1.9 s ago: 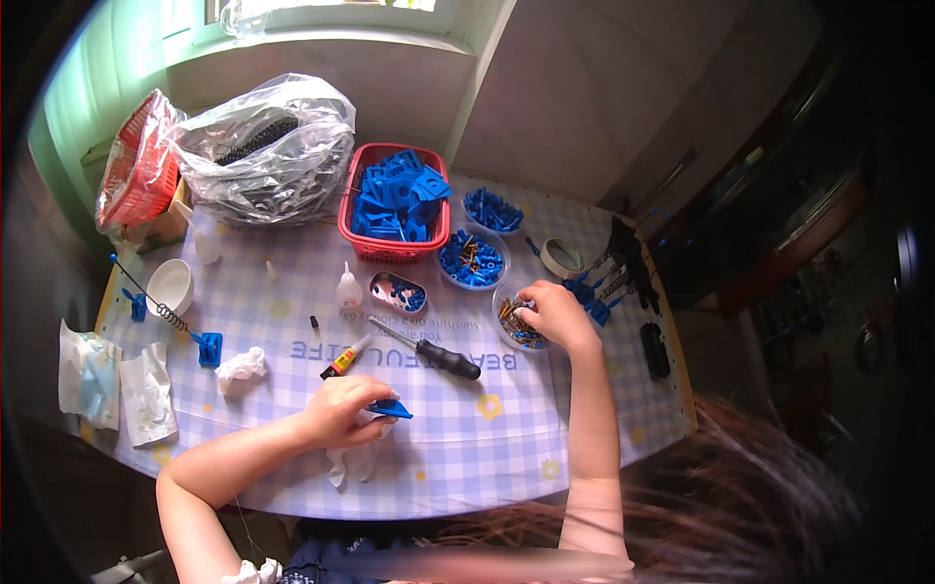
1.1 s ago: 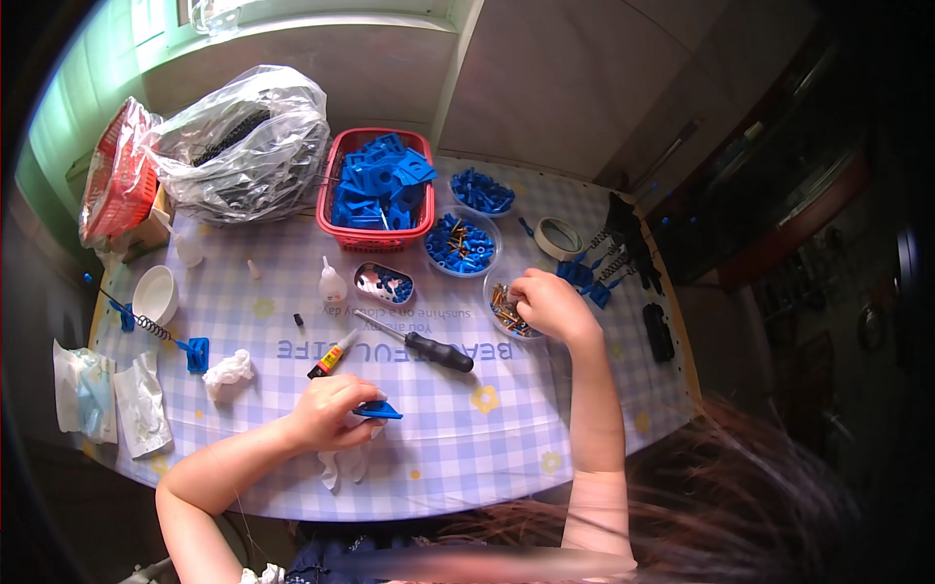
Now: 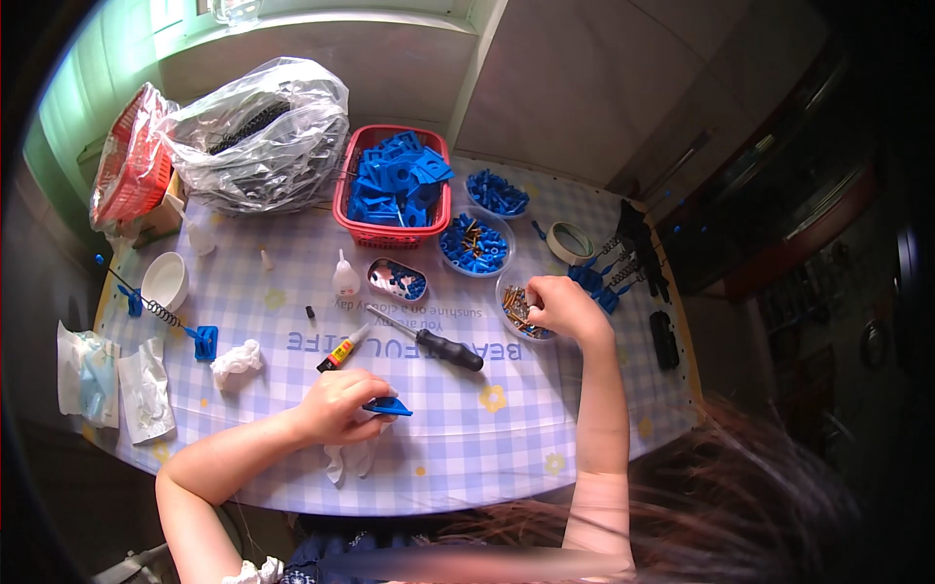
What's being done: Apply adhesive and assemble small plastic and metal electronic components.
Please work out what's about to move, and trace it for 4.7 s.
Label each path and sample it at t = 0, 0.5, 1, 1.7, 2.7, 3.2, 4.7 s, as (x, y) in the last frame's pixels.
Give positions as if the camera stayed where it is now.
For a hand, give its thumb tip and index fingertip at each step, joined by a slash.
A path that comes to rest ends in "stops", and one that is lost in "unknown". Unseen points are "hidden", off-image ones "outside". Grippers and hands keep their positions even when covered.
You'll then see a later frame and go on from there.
blue plastic base plate: (389, 406) (387, 407) (391, 406) (381, 381) (383, 382) (381, 382) (391, 394)
left hand: (382, 419)/(389, 395) (381, 420)/(388, 396) (385, 419)/(393, 394) (378, 388)/(372, 366) (371, 381)/(383, 365) (372, 382)/(379, 363) (386, 404)/(393, 377)
right hand: (537, 313)/(538, 306) (522, 308)/(518, 299) (526, 311)/(522, 302) (492, 310)/(489, 299) (413, 387)/(410, 379) (414, 388)/(409, 383) (488, 380)/(489, 379)

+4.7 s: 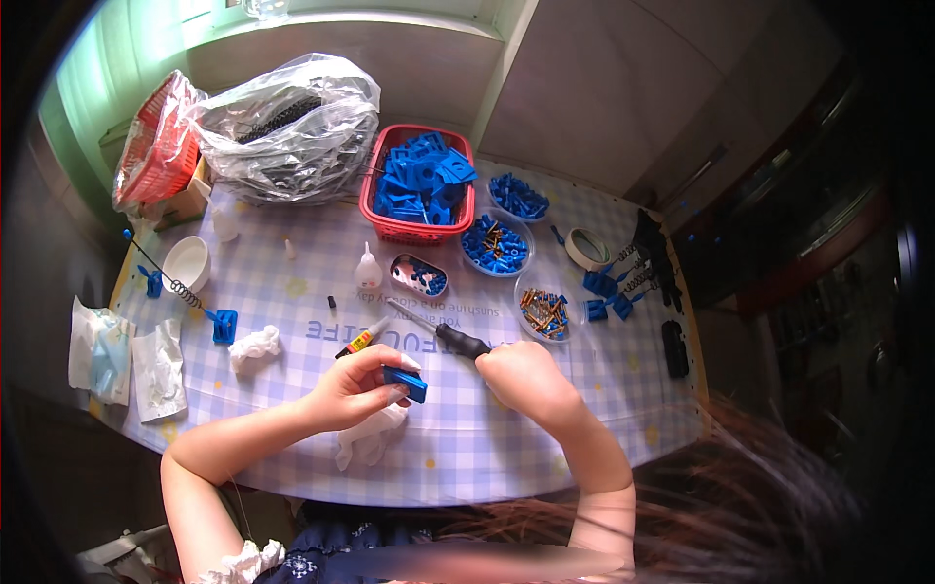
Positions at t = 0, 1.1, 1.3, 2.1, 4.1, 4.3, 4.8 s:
blue plastic base plate: (406, 384) (406, 383) (399, 373) (402, 371) (384, 388) (385, 385) (394, 381)
black-handled screwdriver: (446, 334) (451, 311) stops
left hand: (400, 393)/(409, 368) (402, 384)/(405, 365) (390, 371)/(394, 356) (388, 377)/(393, 357) (364, 387)/(390, 370) (365, 384)/(390, 363) (379, 380)/(398, 364)
right hand: (500, 377)/(501, 376) (549, 314)/(553, 308) (544, 324)/(546, 315) (558, 293)/(559, 285) (430, 405)/(423, 390) (432, 400)/(426, 387) (435, 388)/(423, 371)

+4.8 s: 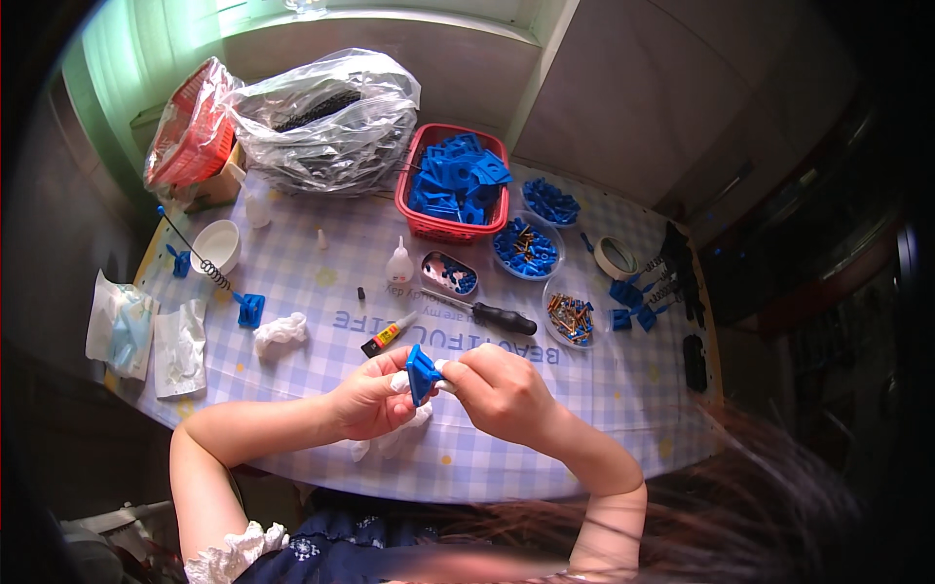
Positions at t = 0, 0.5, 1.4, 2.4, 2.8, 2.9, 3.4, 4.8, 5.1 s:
blue plastic base plate: (421, 375) (425, 368) (415, 349) (421, 360) (421, 360) (421, 359) (420, 356) (419, 371) (418, 360)
small blue plastic stem: (438, 375) (440, 366) (440, 344) hidden hidden hidden hidden (432, 362) (444, 353)
left hand: (406, 373)/(425, 359) (412, 367)/(427, 353) (405, 347)/(411, 334) (410, 359)/(421, 349) (409, 358)/(418, 347) (409, 358)/(417, 347) (405, 360)/(410, 340) (403, 373)/(408, 354) (404, 361)/(405, 349)
right hand: (461, 384)/(451, 367) (449, 376)/(448, 358) (433, 449)/(428, 441) (449, 367)/(444, 362) (445, 376)/(437, 373) (444, 377)/(438, 368) (443, 387)/(438, 347) (442, 400)/(437, 361) (449, 379)/(449, 377)

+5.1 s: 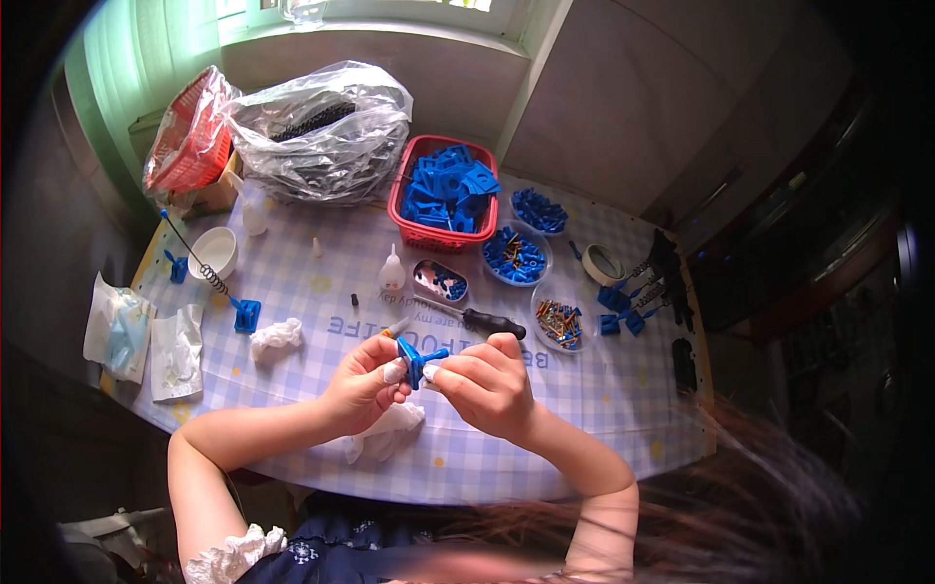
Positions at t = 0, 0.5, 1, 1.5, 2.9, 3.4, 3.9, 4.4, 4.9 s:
blue plastic base plate: (411, 364) (413, 369) (417, 369) (395, 344) (364, 346) (364, 346) (366, 345) (361, 344) (357, 341)
black-handled screwdriver: (470, 315) (470, 315) (470, 315) (468, 316) (452, 386) (454, 386) (450, 387) (447, 382) (446, 368)
small blue plastic stem: (435, 356) (438, 359) (442, 361) (419, 339) (383, 333) (381, 329) (376, 328) (373, 327) (366, 320)
left hand: (396, 364)/(398, 352) (401, 372)/(401, 358) (400, 369)/(400, 355) (383, 344)/(383, 335) (355, 350)/(349, 341) (352, 352)/(348, 342) (352, 350)/(349, 346) (349, 349)/(342, 344) (344, 346)/(336, 338)
right hand: (441, 380)/(441, 378) (441, 382)/(450, 387) (441, 385)/(466, 351) (501, 335)/(490, 313) (490, 405)/(483, 395) (489, 406)/(486, 392) (482, 408)/(470, 406) (474, 415)/(496, 387) (488, 393)/(493, 373)

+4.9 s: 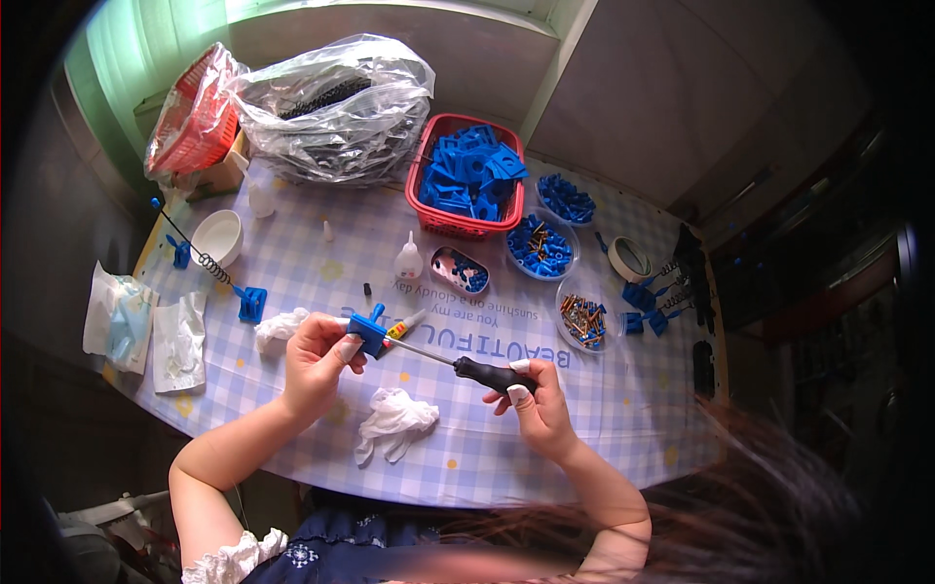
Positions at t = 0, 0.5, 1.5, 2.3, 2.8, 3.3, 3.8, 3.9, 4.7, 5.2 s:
blue plastic base plate: (367, 336) (365, 346) (365, 348) (370, 355) (368, 358) (367, 375) (372, 384) (372, 385) (377, 392) (375, 394)
black-handled screwdriver: (462, 366) (462, 369) (464, 375) (471, 374) (468, 375) (467, 381) stops
small blue plastic stem: (377, 314) (371, 321) (371, 322) (374, 327) (374, 330) (371, 344) (373, 349) (374, 350) (379, 357) (379, 359)
left hand: (353, 342)/(345, 332) (350, 355)/(340, 344) (351, 358)/(339, 348) (353, 366)/(345, 355) (353, 370)/(342, 357) (353, 383)/(342, 371) (353, 388)/(342, 374) (353, 389)/(341, 372) (358, 389)/(354, 377) (357, 390)/(355, 381)
right hand: (505, 395)/(512, 373) (516, 386)/(516, 368) (522, 403)/(516, 374) (530, 398)/(524, 368) (525, 391)/(525, 369) (529, 390)/(519, 367) (525, 396)/(510, 373) (527, 398)/(517, 367) (520, 393)/(512, 376) (523, 391)/(519, 365)

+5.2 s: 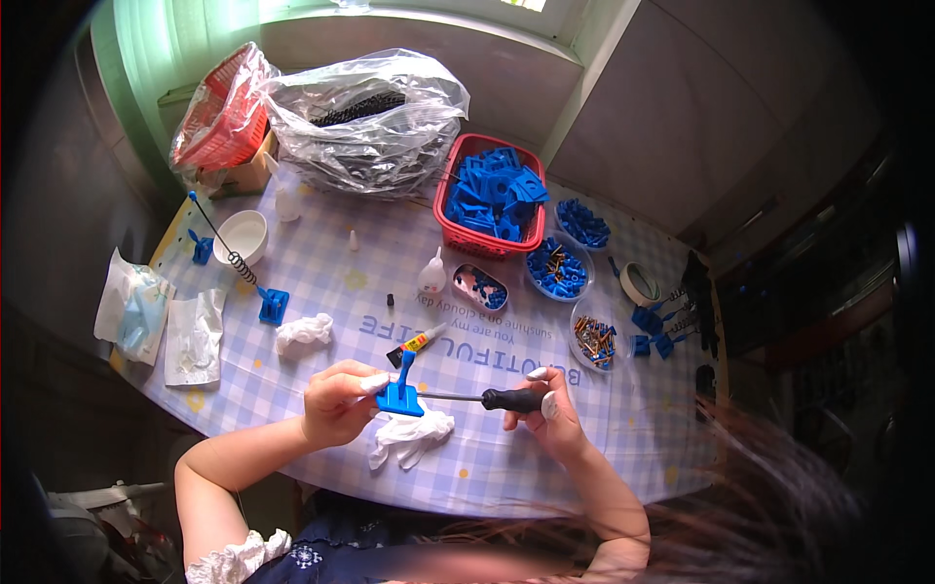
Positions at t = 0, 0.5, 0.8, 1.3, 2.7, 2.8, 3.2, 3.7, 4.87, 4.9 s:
black-handled screwdriver: (486, 399) (487, 400) (490, 399) (494, 398) (500, 398) (501, 395) (502, 397) (507, 391) (495, 418) (495, 418)
small blue plastic stem: (405, 366) (402, 363) (400, 364) (401, 366) (407, 371) (406, 370) (408, 369) (412, 371) (410, 387) (410, 387)
left hand: (381, 396)/(381, 387) (379, 395)/(377, 386) (379, 397)/(377, 385) (382, 402)/(375, 388) (389, 409)/(382, 381) (389, 408)/(384, 379) (392, 411)/(386, 380) (406, 410)/(398, 385) (401, 418)/(400, 400) (401, 418)/(399, 401)
right hand: (539, 405)/(535, 381) (542, 410)/(537, 383) (552, 416)/(546, 390) (554, 414)/(546, 387) (563, 407)/(565, 369) (564, 406)/(567, 368) (567, 408)/(568, 371) (546, 407)/(555, 375) (522, 423)/(532, 417) (522, 423)/(530, 417)

